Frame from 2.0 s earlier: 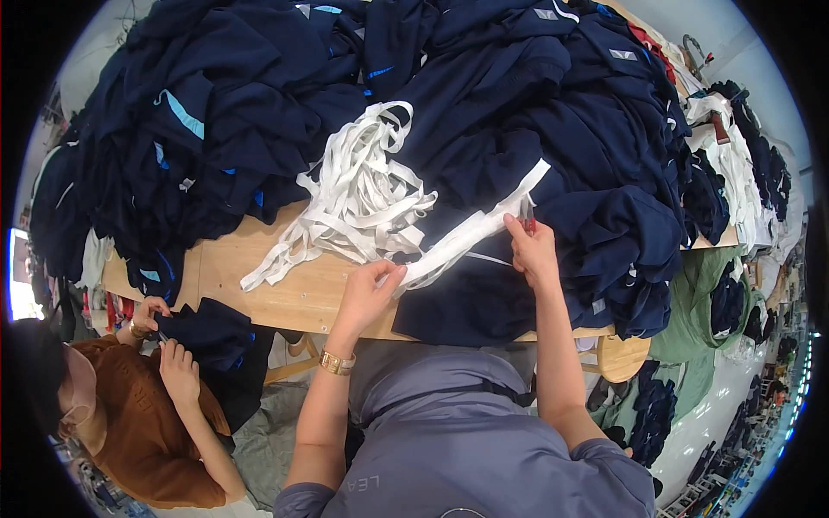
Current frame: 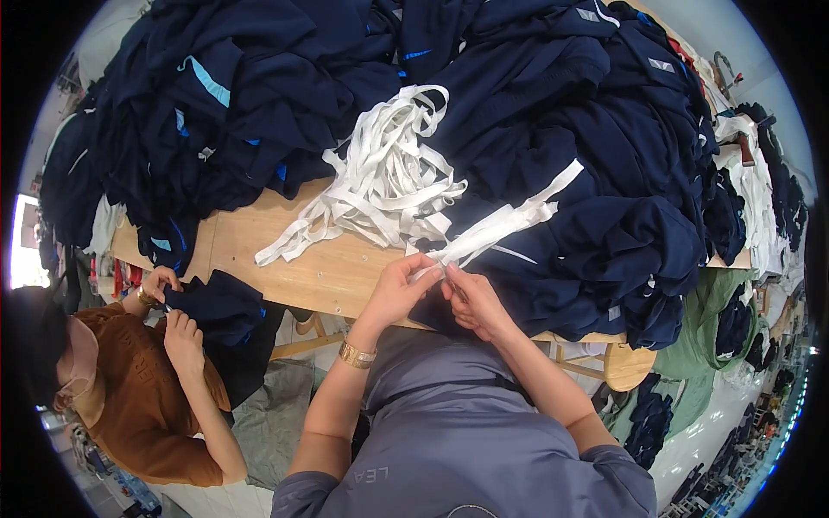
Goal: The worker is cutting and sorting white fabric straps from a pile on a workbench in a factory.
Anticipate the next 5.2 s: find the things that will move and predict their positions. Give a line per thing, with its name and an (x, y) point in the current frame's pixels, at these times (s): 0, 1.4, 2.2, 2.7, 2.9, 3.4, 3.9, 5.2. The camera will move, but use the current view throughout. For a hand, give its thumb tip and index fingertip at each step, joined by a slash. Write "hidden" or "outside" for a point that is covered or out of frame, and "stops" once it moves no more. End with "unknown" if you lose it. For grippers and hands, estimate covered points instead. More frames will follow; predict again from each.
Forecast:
red thread snips: hidden (574, 208) (438, 271) (438, 269) (440, 269) (446, 270) (459, 252) (590, 195)
white fabric strap: hidden hidden hidden hidden hidden hidden (427, 249) (497, 226)
left hand: (439, 271)/(438, 274) (422, 253)/(417, 260) (426, 258)/(426, 265) (429, 259)/(431, 266) (431, 259)/(432, 266) (435, 262)/(434, 270) (436, 261)/(435, 267) (420, 255)/(414, 258)

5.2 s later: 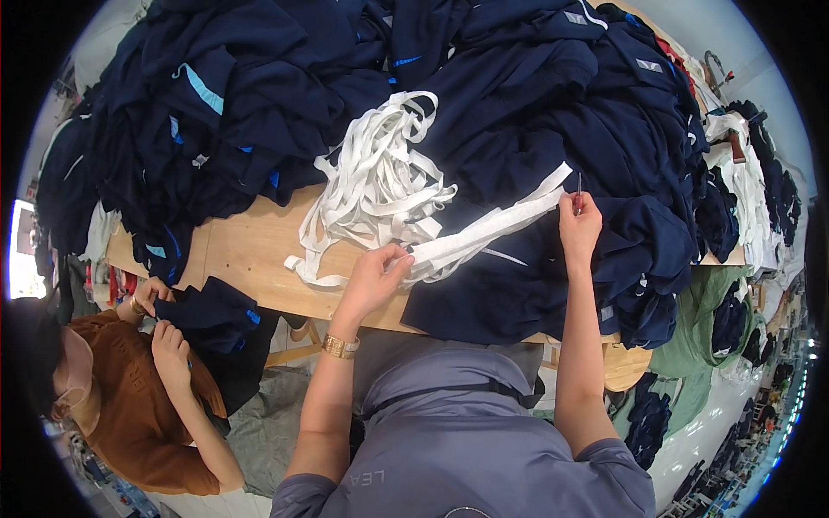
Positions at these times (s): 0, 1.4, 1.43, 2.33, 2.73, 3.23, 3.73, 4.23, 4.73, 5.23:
red thread snips: (579, 197) (427, 271) (427, 271) (566, 176) (572, 187) (490, 238) (492, 235) (482, 258) (482, 259) (450, 247)
white fabric strap: hidden hidden hidden (479, 226) (495, 222) (479, 228) (448, 245) (450, 248) hidden hidden
white fabric strap: hidden hidden hidden hidden hidden hidden hidden (427, 228) (460, 201) (451, 212)
left hand: (411, 260)/(406, 263) (417, 263)/(414, 269) (418, 264)/(414, 270) (417, 258)/(414, 264) (433, 244)/(430, 254) (430, 230)/(436, 239) (418, 261)/(429, 245) (412, 241)/(405, 236) (442, 211)/(436, 209) (432, 207)/(425, 214)
right hand: (566, 192)/(568, 203) (433, 260)/(431, 292) (433, 260)/(431, 291) (544, 184)/(542, 198) (562, 184)/(566, 191) (476, 243)/(469, 253) (463, 233)/(467, 237) (467, 254)/(453, 270) (496, 245)/(453, 262) (457, 226)/(432, 245)

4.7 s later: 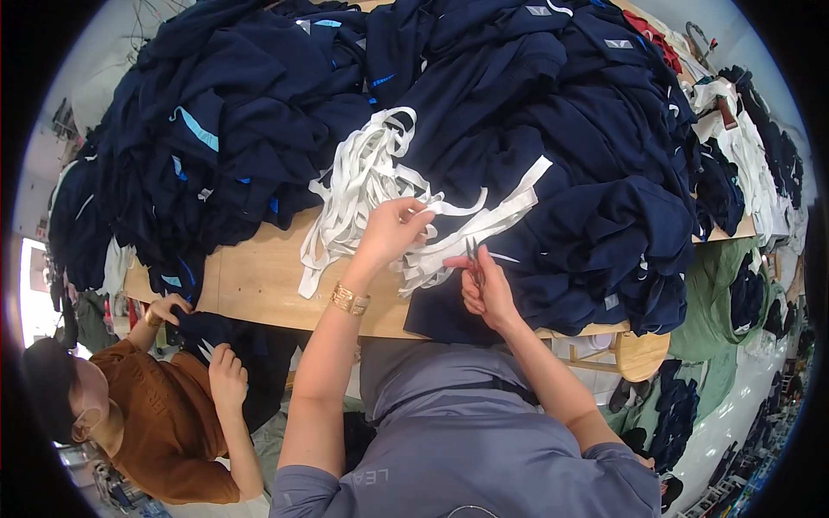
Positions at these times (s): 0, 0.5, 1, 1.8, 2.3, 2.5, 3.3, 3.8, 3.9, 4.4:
red thread snips: (474, 262) (441, 253) (443, 252) (466, 236) (560, 209) (479, 219) (497, 202) (403, 141) (426, 118) (486, 174)
white fabric strap: hidden hidden hidden hidden hidden hidden (365, 191) (291, 129) (296, 146) (450, 192)
left hand: (431, 219)/(426, 218) (420, 217)/(415, 224) (427, 228)/(421, 233) (439, 232)/(435, 236) (417, 181)/(416, 170) (393, 192)/(388, 179) (388, 203)/(382, 201) (205, 150)/(213, 148) (209, 176)/(213, 175) (434, 218)/(439, 212)
right hand: (486, 246)/(448, 267) (445, 232)/(424, 253) (445, 231)/(432, 257) (480, 226)/(465, 248) (534, 213)/(530, 206) (461, 233)/(469, 202) (476, 210)/(475, 188) (377, 157)/(383, 155) (399, 143)/(403, 144) (472, 177)/(465, 167)

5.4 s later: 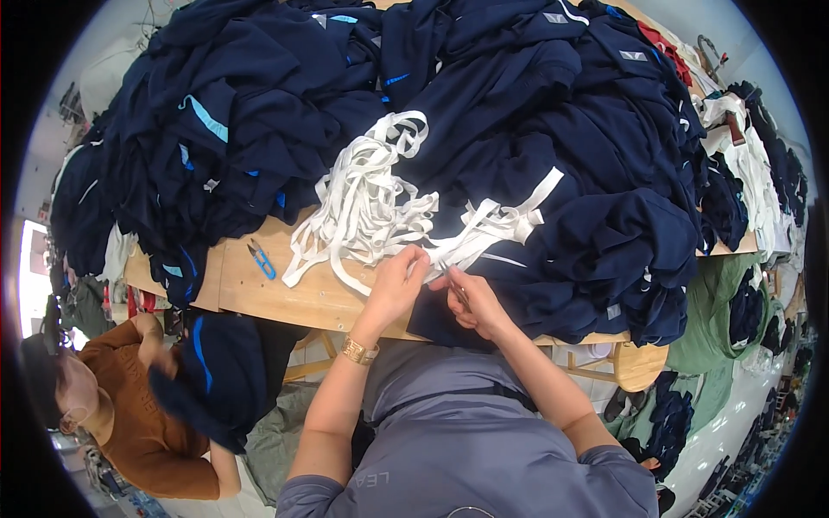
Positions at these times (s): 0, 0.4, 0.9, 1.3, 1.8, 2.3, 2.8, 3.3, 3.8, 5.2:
red thread snips: (456, 285) (447, 276) (443, 273) (452, 271) (532, 215) (568, 197) (447, 276) (440, 264) (444, 263) (597, 169)
white fabric strap: hidden hidden hidden hidden (468, 240) (489, 226) (476, 231) (477, 232) (480, 232) hidden
left hand: (426, 258)/(422, 262) (432, 261)/(429, 267) (431, 263)/(428, 270) (436, 266)/(432, 273) (427, 261)/(429, 274) (429, 249)/(425, 255) (422, 243)/(420, 247) (431, 250)/(426, 254) (436, 252)/(430, 256) (401, 245)/(399, 245)
right hand: (455, 267)/(436, 292) (446, 257)/(437, 287) (445, 259)/(445, 289) (452, 257)/(449, 283) (518, 213)/(516, 223) (556, 192)/(559, 202) (453, 263)/(434, 291) (446, 248)/(438, 278) (450, 250)/(443, 279) (582, 169)/(581, 181)

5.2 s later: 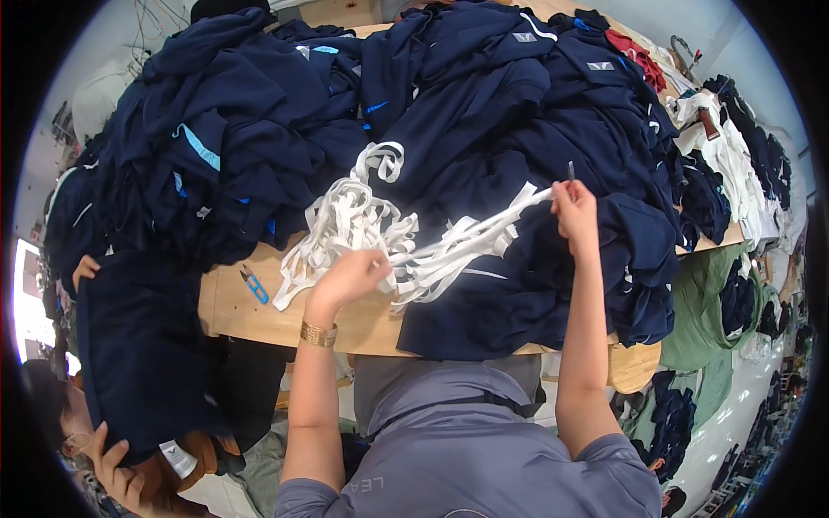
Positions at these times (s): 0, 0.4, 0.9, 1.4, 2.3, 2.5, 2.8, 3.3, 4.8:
red thread snips: (571, 180) (569, 182) (560, 199) (440, 287) (431, 281) (431, 281) (433, 279) (444, 261) (428, 285)
white fabric strap: (473, 233) (502, 218) (480, 238) (473, 243) (463, 245) (463, 245) (464, 245) (470, 239) hidden
white fabric strap: hidden hidden hidden hidden hidden hidden hidden (423, 269) (466, 244)
left hand: (388, 265)/(386, 266) (479, 242)/(475, 225) (425, 262)/(419, 263) (422, 263)/(418, 267) (422, 268)/(423, 274) (423, 267)/(423, 274) (427, 271)/(425, 279) (435, 281)/(430, 273) (410, 266)/(407, 273)
right hand: (557, 182)/(557, 193) (555, 189)/(551, 197) (552, 202)/(552, 205) (444, 274)/(430, 300) (437, 268)/(429, 296) (439, 269)/(433, 296) (440, 268)/(435, 296) (438, 267)/(435, 280) (433, 273)/(421, 301)

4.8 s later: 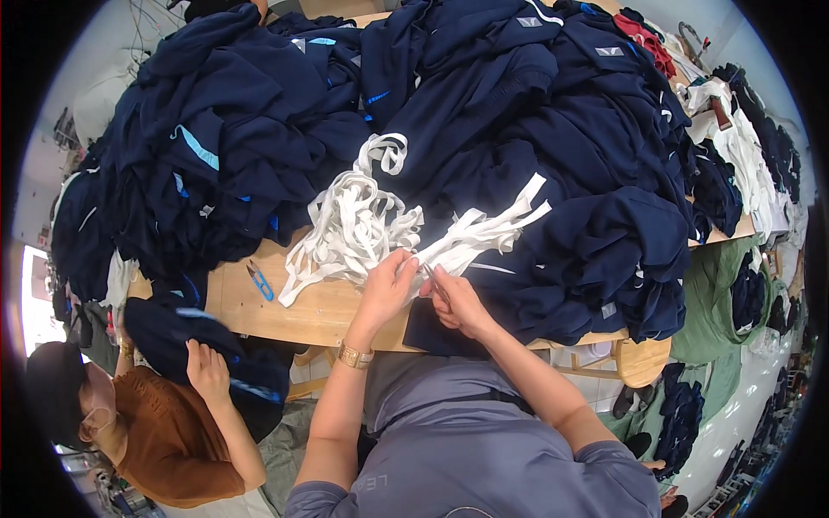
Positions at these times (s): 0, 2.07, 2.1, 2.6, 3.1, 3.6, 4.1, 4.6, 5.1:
red thread snips: (434, 280) (489, 185) (494, 182) (564, 194) (452, 167) (617, 113) (533, 207) (556, 203) (562, 206)
white fabric strap: hidden (445, 226) (442, 223) (487, 224) hidden hidden hidden hidden hidden
white fabric strap: hidden hidden hidden hidden (285, 138) (459, 160) (478, 224) (483, 226) (481, 236)
left hand: (415, 261)/(412, 267) (400, 229)/(401, 223) (392, 229)/(393, 223) (420, 243)/(405, 247) (290, 147)/(299, 147) (363, 217)/(367, 220) (450, 261)/(440, 229) (441, 256)/(435, 256) (426, 265)/(417, 266)
right hand: (439, 267)/(427, 296) (474, 212)/(478, 215) (475, 207)/(479, 210) (544, 197)/(551, 200) (421, 178)/(411, 176) (596, 98)/(577, 117) (504, 208)/(511, 194) (531, 201)/(547, 185) (541, 203)/(564, 189)

